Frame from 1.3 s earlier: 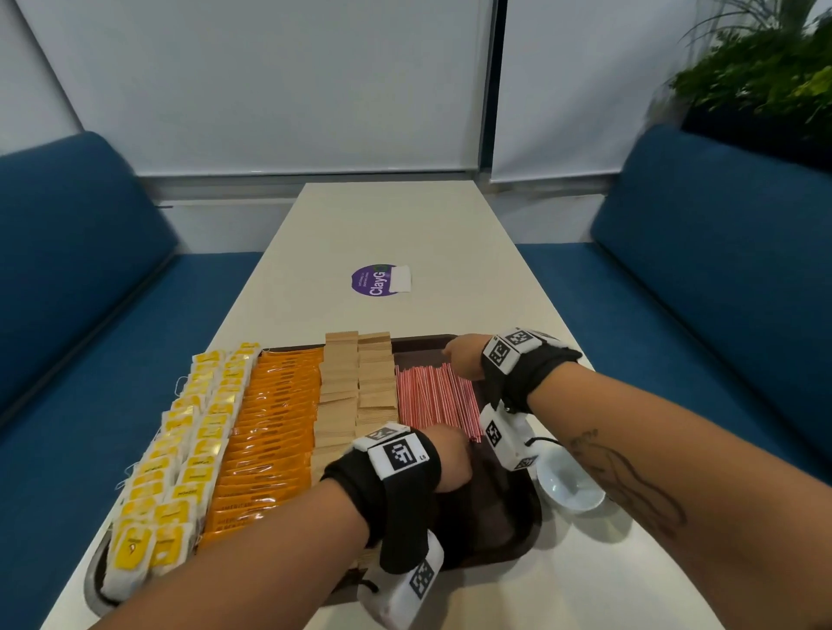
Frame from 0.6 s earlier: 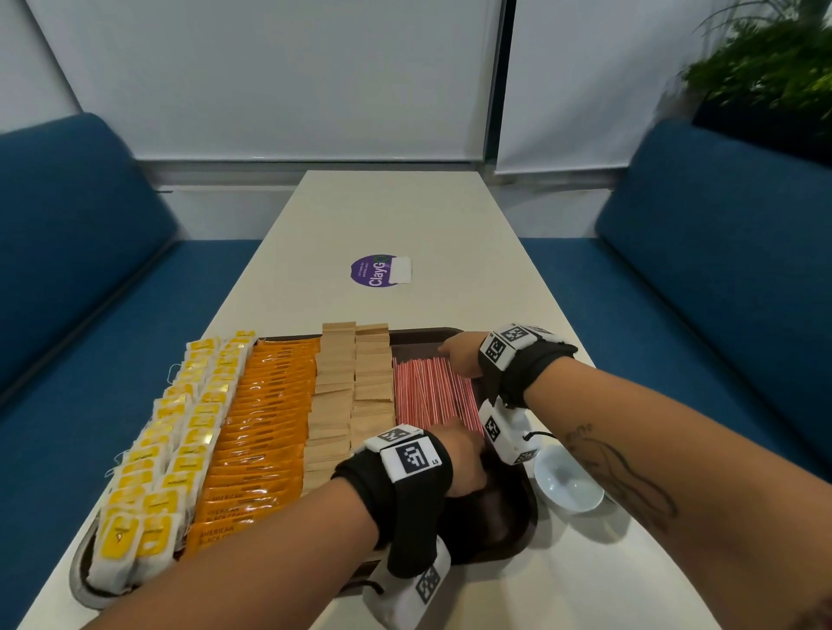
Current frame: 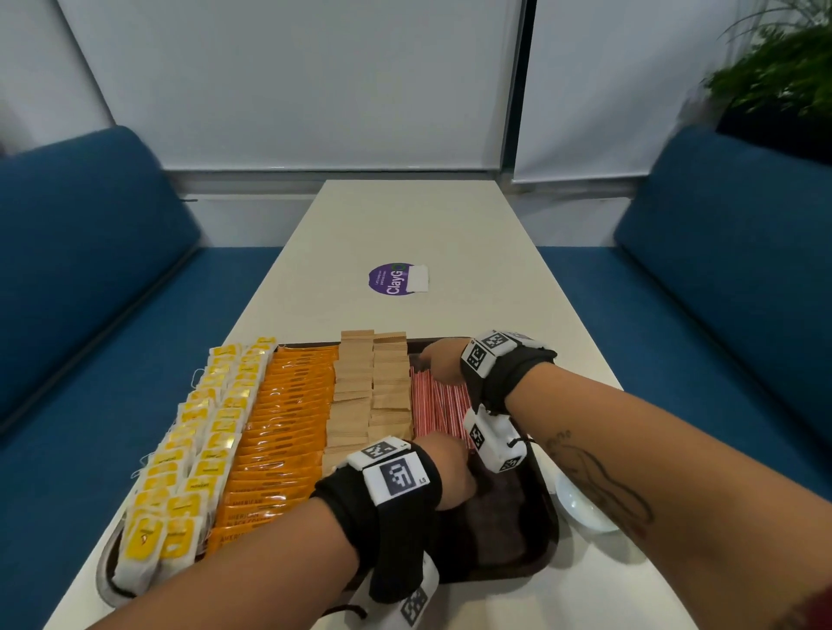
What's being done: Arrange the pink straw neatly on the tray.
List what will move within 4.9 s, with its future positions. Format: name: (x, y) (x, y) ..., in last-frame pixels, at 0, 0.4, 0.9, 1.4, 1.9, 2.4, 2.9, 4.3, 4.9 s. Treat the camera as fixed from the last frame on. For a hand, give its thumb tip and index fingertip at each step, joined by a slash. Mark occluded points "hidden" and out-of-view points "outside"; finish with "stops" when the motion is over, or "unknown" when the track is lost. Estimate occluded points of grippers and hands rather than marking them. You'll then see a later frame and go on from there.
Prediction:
bunch of pink straws: (441, 404) (437, 407) (449, 407) (453, 406) (455, 407) (484, 364) stops
brown tray with packets: (348, 457) (348, 457) (348, 457) (348, 457) (348, 457) (348, 457) (338, 465) (383, 393) (377, 392)
small white cup: (584, 510) (584, 510) (584, 510) (584, 510) (584, 510) (584, 510) (584, 510) (584, 510) (609, 502)
small white cup: hidden hidden hidden hidden hidden hidden (662, 502) (662, 502) (642, 487)
left hand: (469, 471)/(444, 468) (459, 469)/(440, 466) (467, 479)/(458, 468) (482, 483)/(475, 465) (500, 486)/(491, 467) (493, 455)/(496, 454) (232, 603)/(245, 556) (294, 473)/(295, 457) (610, 553)/(611, 451)
right hand: (434, 371)/(433, 371) (430, 371)/(424, 367) (448, 368)/(438, 364) (463, 367)/(450, 362) (474, 369)/(471, 366) (458, 344)/(446, 322) (447, 604)/(448, 573) (482, 482)/(475, 479) (656, 510)/(615, 442)

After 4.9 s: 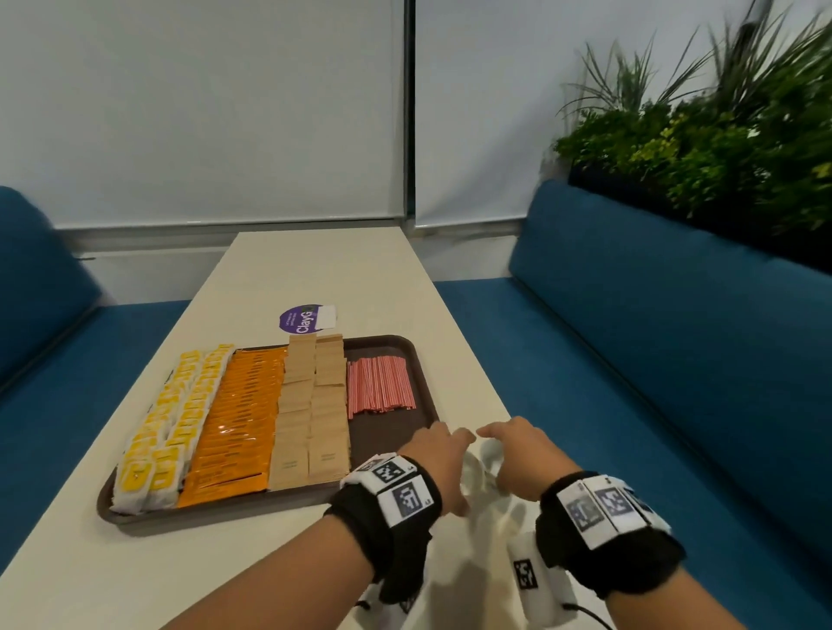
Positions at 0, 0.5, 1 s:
small white cup: (469, 473) (471, 421) (472, 382)
small white cup: (491, 456) (494, 458) (481, 419)
left hand: (467, 509)/(469, 433) (479, 474)/(473, 434) (473, 394)/(473, 362)
right hand: (501, 471)/(474, 426) (496, 478)/(486, 432) (475, 440)/(487, 391)

